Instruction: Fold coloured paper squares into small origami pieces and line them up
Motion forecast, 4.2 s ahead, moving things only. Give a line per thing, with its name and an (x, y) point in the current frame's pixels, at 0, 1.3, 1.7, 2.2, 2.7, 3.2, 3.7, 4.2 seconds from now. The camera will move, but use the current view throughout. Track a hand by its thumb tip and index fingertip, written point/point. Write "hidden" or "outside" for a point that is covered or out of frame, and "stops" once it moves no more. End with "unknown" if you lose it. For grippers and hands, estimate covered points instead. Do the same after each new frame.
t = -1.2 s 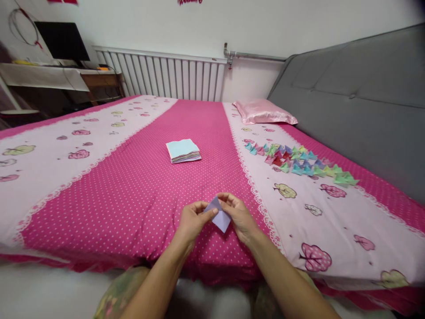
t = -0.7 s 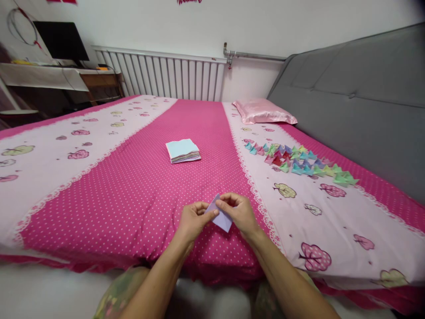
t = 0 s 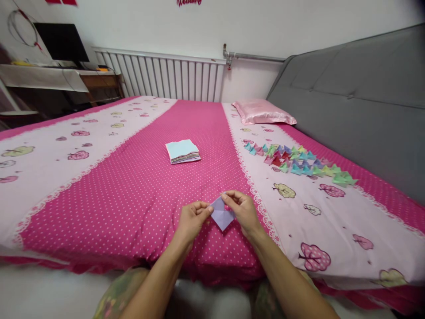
purple origami paper: (222, 213) (212, 198) (211, 196) (208, 198) (207, 201) (209, 195) (208, 199) (208, 201)
left hand: (216, 208)/(214, 210) (206, 200)/(204, 202) (210, 205)/(208, 204) (211, 206)/(210, 205) (211, 206)/(208, 200) (211, 202)/(211, 200) (212, 203)/(212, 199) (214, 205)/(215, 202)
right hand: (223, 196)/(221, 197) (214, 207)/(214, 196) (219, 199)/(217, 194) (222, 200)/(215, 195) (224, 207)/(213, 205) (226, 207)/(216, 201) (224, 204)/(221, 191) (219, 202)/(218, 200)

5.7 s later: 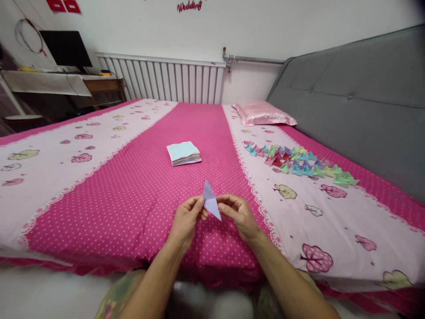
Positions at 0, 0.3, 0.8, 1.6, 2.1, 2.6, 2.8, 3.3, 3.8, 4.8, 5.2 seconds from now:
left hand: (206, 199)/(208, 202) (208, 199)/(209, 201) (208, 199)/(210, 198) (219, 206)/(219, 197) (219, 208)/(218, 195) (223, 212)/(220, 198) (223, 211)/(219, 197) (220, 211)/(217, 198) (217, 211)/(218, 197) (215, 212)/(219, 204) (210, 214)/(208, 194)
right hand: (219, 206)/(215, 201) (219, 205)/(215, 198) (217, 206)/(216, 194) (216, 208)/(213, 193) (216, 210)/(213, 194) (218, 204)/(215, 192) (217, 204)/(216, 194) (220, 199)/(221, 201) (219, 199)/(220, 202) (211, 211)/(211, 203) (215, 208)/(215, 200)

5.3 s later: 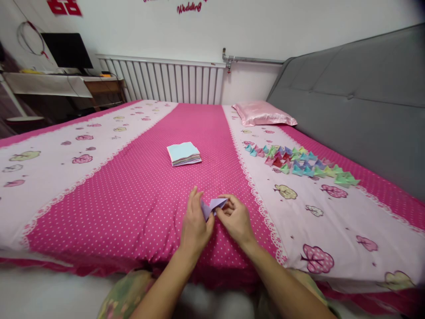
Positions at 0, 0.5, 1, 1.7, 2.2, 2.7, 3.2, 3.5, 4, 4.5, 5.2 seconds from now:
purple origami paper: (212, 206) (216, 203) (215, 206) (211, 210) (209, 206) (211, 211) (217, 214) (219, 214) (222, 209) (216, 216) (220, 211)
left hand: (208, 211)/(204, 193) (210, 209)/(210, 211) (210, 215)/(210, 201) (206, 211)/(212, 197) (203, 207)/(209, 192) (219, 214)/(208, 190) (214, 207)/(218, 218) (220, 215)/(221, 217) (224, 222)/(223, 211) (227, 219)/(225, 222) (231, 223)/(227, 230)
right hand: (216, 208)/(217, 199) (215, 206)/(221, 198) (217, 211)/(214, 203) (222, 211)/(213, 202) (222, 209)/(210, 199) (215, 205)/(216, 196) (218, 203)/(216, 206) (220, 201)/(220, 206) (224, 197)/(225, 202) (216, 204)/(216, 210) (217, 205)/(219, 211)

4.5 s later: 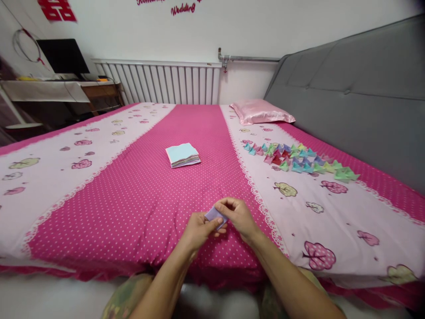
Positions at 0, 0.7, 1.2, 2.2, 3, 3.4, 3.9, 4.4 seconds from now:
purple origami paper: (216, 216) (220, 212) (219, 211) (217, 214) (208, 216) stops
left hand: (227, 219)/(225, 222) (230, 223)/(228, 230) (225, 220)/(225, 222) (220, 217)/(219, 217) (209, 209)/(211, 213) stops
right hand: (216, 205)/(216, 210) (216, 206)/(219, 212) (217, 207)/(219, 210) (217, 203)/(216, 208) (221, 223)/(208, 216) (219, 226)/(207, 215) (216, 226)/(207, 215) (213, 224)/(207, 217)

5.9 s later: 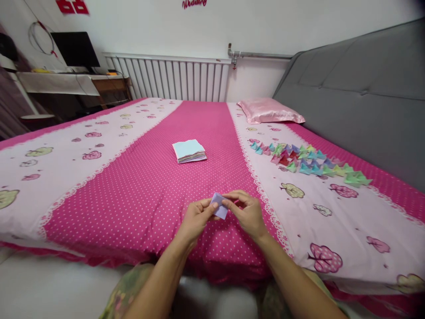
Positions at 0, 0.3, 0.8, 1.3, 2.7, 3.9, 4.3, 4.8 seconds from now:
purple origami paper: (219, 206) (215, 206) (221, 212) (220, 217) (218, 214) (222, 203) (231, 197) (215, 206)
left hand: (223, 204)/(226, 203) (221, 203)/(221, 208) (225, 212)/(225, 219) (225, 215)/(220, 227) (218, 203)/(221, 212) (221, 201)/(226, 204) (217, 197)/(220, 199) (216, 200)/(218, 206)
right hand: (224, 201)/(223, 196) (222, 203)/(219, 203) (226, 202)/(224, 202) (222, 208)/(222, 212) (220, 210)/(222, 214) (223, 201)/(224, 204) (230, 200)/(229, 200) (224, 208)/(215, 205)

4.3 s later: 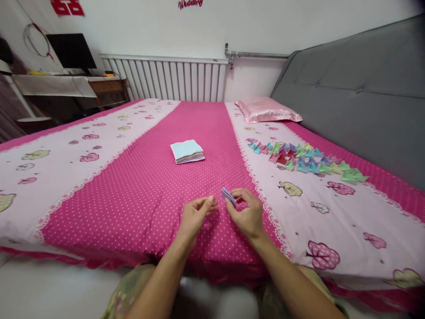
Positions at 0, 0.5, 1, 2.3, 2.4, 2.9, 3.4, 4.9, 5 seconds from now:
purple origami paper: (228, 197) (212, 206) (214, 205) (217, 202) (217, 201) (221, 207) (223, 207) (219, 197) (217, 198)
left hand: (215, 197)/(218, 199) (213, 200)/(216, 206) (217, 206)/(222, 208) (219, 204)/(218, 209) (218, 203)/(217, 207) (218, 205)/(220, 212) (218, 205)/(217, 211) (225, 208)/(217, 186) (223, 207)/(219, 188)
right hand: (227, 200)/(227, 200) (221, 208)/(212, 205) (219, 209)/(217, 208) (220, 204)/(218, 203) (221, 203)/(218, 203) (222, 201)/(221, 205) stops

